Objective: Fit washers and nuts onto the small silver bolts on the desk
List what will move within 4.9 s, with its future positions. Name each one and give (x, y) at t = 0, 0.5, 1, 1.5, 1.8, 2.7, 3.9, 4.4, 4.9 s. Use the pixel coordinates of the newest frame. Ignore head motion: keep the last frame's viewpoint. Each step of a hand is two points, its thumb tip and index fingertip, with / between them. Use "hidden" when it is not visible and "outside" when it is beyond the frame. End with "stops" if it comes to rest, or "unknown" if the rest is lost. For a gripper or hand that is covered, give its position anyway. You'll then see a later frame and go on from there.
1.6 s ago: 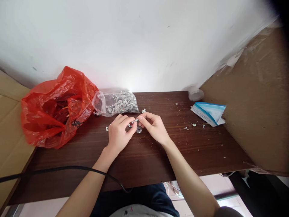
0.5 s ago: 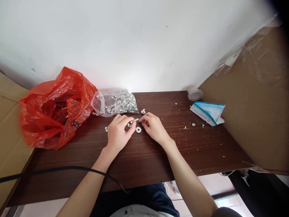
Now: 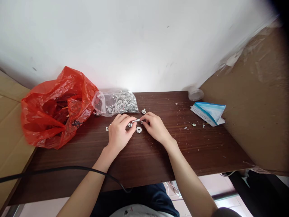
small silver bolt: (135, 121) (136, 121) (136, 122) (130, 117) (117, 112) (117, 111) (122, 112) (134, 118) (138, 123)
large flat silver washer: (139, 130) (139, 130) (139, 130) (139, 130) (138, 131) (141, 137) stops
left hand: (134, 121)/(136, 120) (134, 122)/(136, 121) (133, 122)/(137, 121) (130, 118)/(132, 116) (118, 114)/(122, 112) (118, 113)/(121, 112) (123, 114)/(126, 113) (134, 121)/(136, 119) (139, 126)/(140, 127)
right hand: (145, 122)/(139, 121) (159, 122)/(159, 123) (158, 124)/(159, 124) (149, 122)/(147, 122) (138, 127)/(134, 127) (141, 133)/(143, 131) (140, 130)/(141, 132) (141, 125)/(141, 127) (140, 123)/(141, 123)

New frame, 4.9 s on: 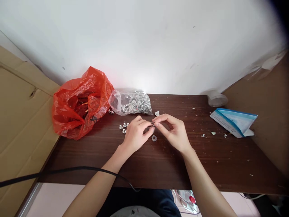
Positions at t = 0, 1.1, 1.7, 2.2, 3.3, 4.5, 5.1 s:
small silver bolt: (152, 124) (149, 121) (149, 122) (149, 122) (145, 116) (148, 121) (146, 120)
small silver nut: (154, 124) (152, 121) (151, 122) (151, 122) hidden (150, 119) (149, 118)
left hand: (153, 127)/(154, 128) (151, 124)/(151, 117) (149, 125)/(151, 118) (150, 124)/(153, 121) (147, 119)/(150, 116) (146, 122)/(152, 118) (145, 121)/(149, 120)
right hand: (156, 124)/(156, 123) (155, 124)/(153, 118) (153, 125)/(149, 121) (155, 123)/(152, 121) (152, 122)/(151, 123) (151, 123)/(151, 123) (151, 123)/(150, 121)

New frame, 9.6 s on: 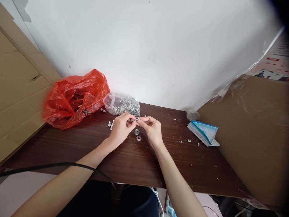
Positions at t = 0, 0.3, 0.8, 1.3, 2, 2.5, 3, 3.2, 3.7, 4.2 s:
left hand: (135, 121)/(136, 121) (135, 121)/(136, 121) (135, 120)/(137, 120) (137, 122)/(139, 122) (139, 124)/(142, 124) (139, 122)/(141, 122) (136, 119)/(137, 119) stops
right hand: (137, 120)/(139, 120) (138, 120)/(139, 120) (138, 120)/(140, 119) (139, 118)/(138, 120) (143, 116)/(140, 129) (149, 114)/(142, 119) (138, 120)/(137, 118) (140, 119)/(140, 121) (138, 121)/(136, 118) (144, 117)/(141, 120)

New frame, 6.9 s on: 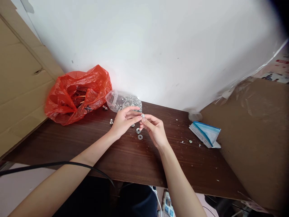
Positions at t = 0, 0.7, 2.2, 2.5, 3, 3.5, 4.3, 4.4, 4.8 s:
left hand: (143, 116)/(140, 109) (145, 119)/(141, 110) (142, 118)/(138, 114) (139, 114)/(137, 111) (139, 112)/(139, 115) (141, 119)/(140, 114) (142, 120)/(141, 114) (141, 120)/(141, 115) (139, 120)/(138, 119)

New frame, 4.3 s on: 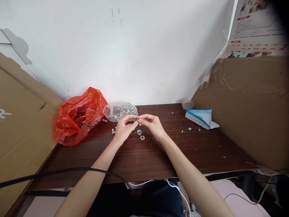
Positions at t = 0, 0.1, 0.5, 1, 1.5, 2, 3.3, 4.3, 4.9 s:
left hand: (139, 123)/(137, 118) (138, 123)/(137, 118) (137, 124)/(135, 123) (136, 126)/(137, 125) (136, 125)/(135, 125) (135, 124)/(135, 124) (134, 125)/(136, 125) (135, 125)/(137, 125) (135, 124)/(137, 123)
right hand: (138, 120)/(138, 118) (138, 121)/(138, 118) (136, 122)/(136, 119) (138, 120)/(139, 124) (137, 124)/(137, 122) (138, 122)/(137, 120) (141, 116)/(141, 126) (140, 118)/(139, 126) (138, 123)/(139, 121)

